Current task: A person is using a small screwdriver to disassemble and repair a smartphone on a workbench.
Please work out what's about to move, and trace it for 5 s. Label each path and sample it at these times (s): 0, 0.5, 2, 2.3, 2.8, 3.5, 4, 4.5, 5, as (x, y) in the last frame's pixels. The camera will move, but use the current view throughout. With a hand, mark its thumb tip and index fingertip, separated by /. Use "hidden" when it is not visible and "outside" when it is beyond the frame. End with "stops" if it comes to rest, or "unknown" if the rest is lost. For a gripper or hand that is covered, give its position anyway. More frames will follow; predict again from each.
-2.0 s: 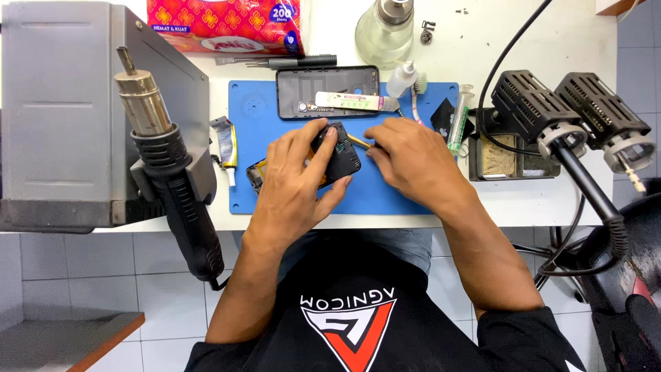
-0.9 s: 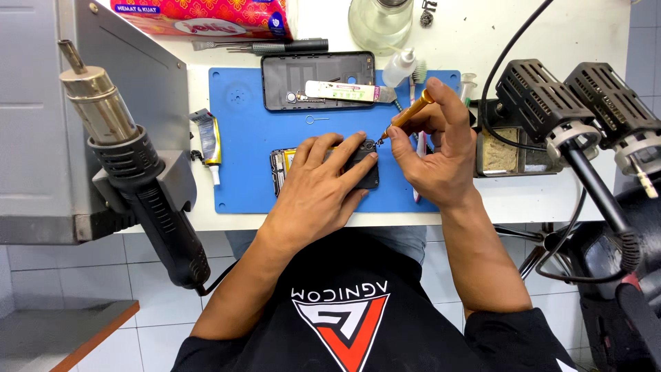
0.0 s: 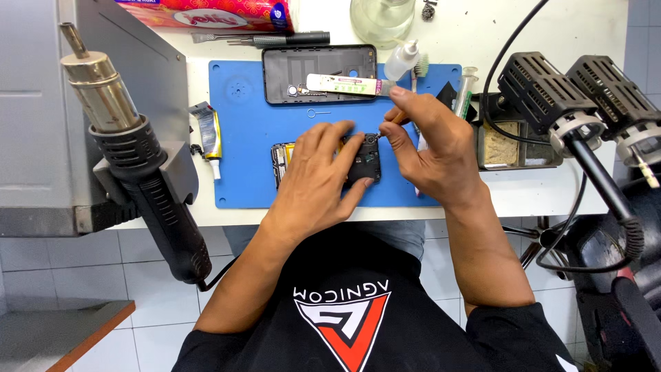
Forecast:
gold precision screwdriver: (397, 117) (397, 122) (419, 117) (432, 104) (425, 104) (437, 98) (426, 103) (418, 123) (432, 110)
left hand: (367, 179)/(363, 136) (359, 175)/(360, 137) (359, 172)/(347, 134) (355, 146)/(359, 137) (367, 138)/(367, 142) (346, 124)/(349, 121) (336, 117)/(350, 123) (336, 114)/(348, 123) (345, 121)/(352, 109)
right hand: (385, 124)/(393, 91) (390, 126)/(392, 95) (396, 124)/(430, 80) (407, 109)/(464, 54) (400, 110)/(463, 54) (419, 97)/(500, 46) (406, 105)/(497, 56) (389, 127)/(471, 102) (406, 113)/(492, 66)

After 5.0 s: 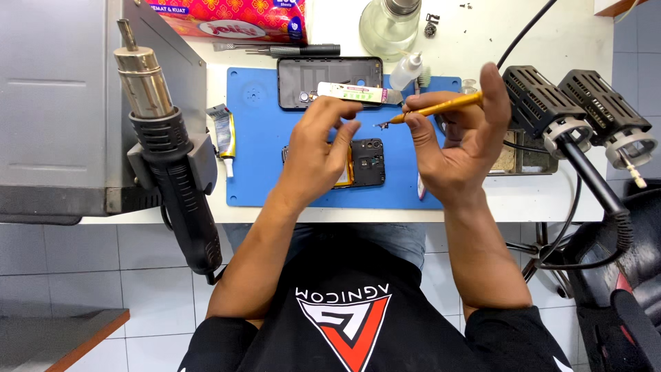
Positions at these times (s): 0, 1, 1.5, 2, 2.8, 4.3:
gold precision screwdriver: (437, 109) (404, 117) (401, 111) (406, 106) stops
opened smartphone with exposed battery: (335, 165) (334, 163) (340, 154) (339, 149) stops
left hand: (354, 121)/(361, 111) (361, 172)/(358, 140) (360, 180)/(365, 135) (363, 178)/(352, 127) (343, 173)/(336, 105) (350, 166)/(348, 122)
right hand: (412, 113)/(492, 67) (387, 129)/(411, 84) (397, 120)/(402, 79) (400, 117)/(407, 79) (392, 112)/(398, 66) (392, 115)/(413, 69)

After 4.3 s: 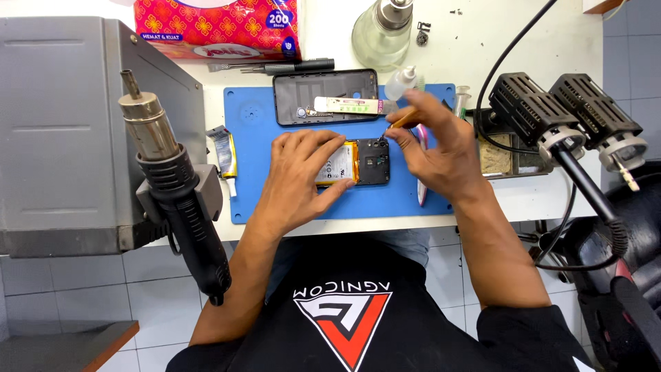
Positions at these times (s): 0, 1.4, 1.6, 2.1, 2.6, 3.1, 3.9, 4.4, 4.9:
gold precision screwdriver: (401, 122) (380, 130) (386, 130) (380, 135) (380, 134) (410, 130) (409, 132) (398, 139) (393, 139)
left hand: (350, 181)/(345, 139) (335, 148)/(340, 151) (318, 143)/(325, 149) (311, 142)/(319, 155) (312, 143)/(321, 154) (355, 170)/(349, 145) (355, 182)/(352, 142) stops
right hand: (387, 131)/(406, 89) (361, 147)/(402, 96) (370, 145)/(419, 100) (361, 149)/(414, 111) (361, 147)/(417, 109) (391, 144)/(433, 96) (394, 143)/(413, 98) (392, 147)/(393, 115) (383, 147)/(383, 116)

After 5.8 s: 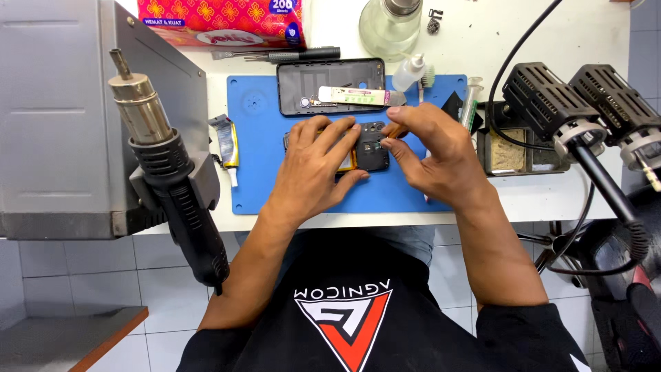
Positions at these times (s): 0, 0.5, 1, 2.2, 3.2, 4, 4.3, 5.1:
gold precision screwdriver: (396, 131) (405, 125) (405, 129) (390, 153) (391, 148) (411, 139) (411, 140) (403, 155)
left hand: (363, 170)/(360, 128) (368, 172)/(361, 127) (364, 150)/(368, 147) (353, 142)/(355, 148) (341, 142)/(347, 153) (334, 142)/(346, 154) stops
right hand: (384, 139)/(385, 110) (391, 139)/(404, 92) (387, 140)/(423, 90) (372, 153)/(398, 142) (375, 155)/(420, 129) (389, 148)/(461, 114) (388, 149)/(460, 117) (380, 160)/(449, 145)

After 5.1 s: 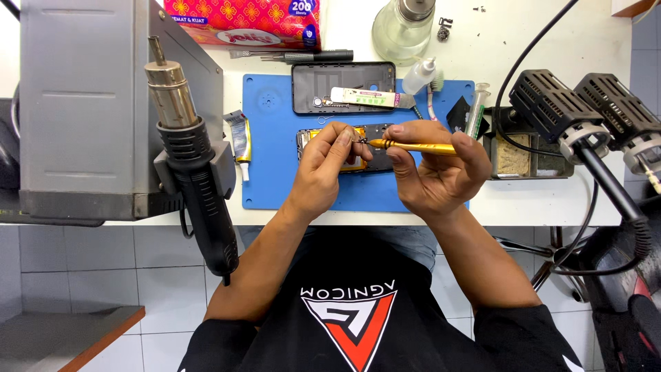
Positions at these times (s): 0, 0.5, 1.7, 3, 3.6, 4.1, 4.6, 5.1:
gold precision screwdriver: (415, 147) (423, 139) (422, 144) (392, 154) (388, 150) (412, 138) (439, 123) (436, 134)
left hand: (346, 135)/(359, 148) (340, 132)/(355, 140) (372, 166)/(380, 127) (369, 167)/(377, 127) (369, 169)/(375, 131) (369, 167)/(376, 128) (383, 156)/(388, 146) (385, 151)/(391, 148)
right hand: (392, 153)/(461, 136) (401, 147)/(476, 125) (403, 154)/(436, 112) (382, 162)/(378, 137) (379, 160)/(376, 135) (396, 149)/(420, 104) (418, 130)/(473, 83) (413, 141)/(471, 102)

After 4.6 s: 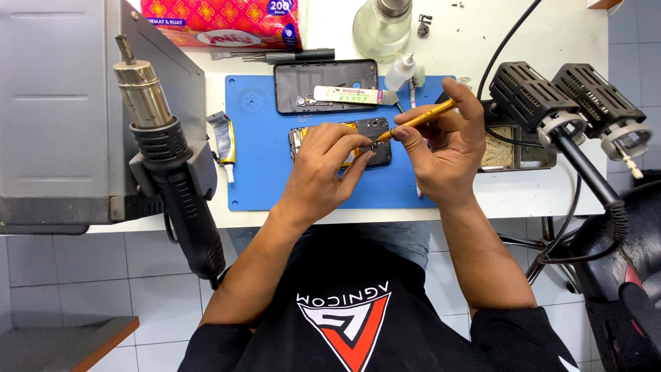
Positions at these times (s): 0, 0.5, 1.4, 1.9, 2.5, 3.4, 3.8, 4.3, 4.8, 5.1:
gold precision screwdriver: (418, 120) (416, 130) (431, 140) (420, 146) (437, 128) (422, 147) (407, 147) (407, 149) (402, 150) (398, 149)
left hand: (366, 154)/(370, 145) (368, 149)/(373, 146) (346, 136)/(355, 147) (343, 138)/(353, 149) (369, 151)/(365, 133) (369, 164)/(360, 127) (364, 164)/(362, 124) (362, 165)/(350, 121) (362, 166)/(349, 119) (357, 172)/(341, 122)
right hand: (399, 128)/(449, 78) (394, 138)/(448, 98) (410, 150)/(486, 123) (398, 154)/(474, 128) (416, 134)/(482, 99) (410, 153)/(433, 120) (404, 153)/(400, 129) (396, 158)/(404, 129) (391, 156)/(397, 133) (393, 155)/(392, 135)

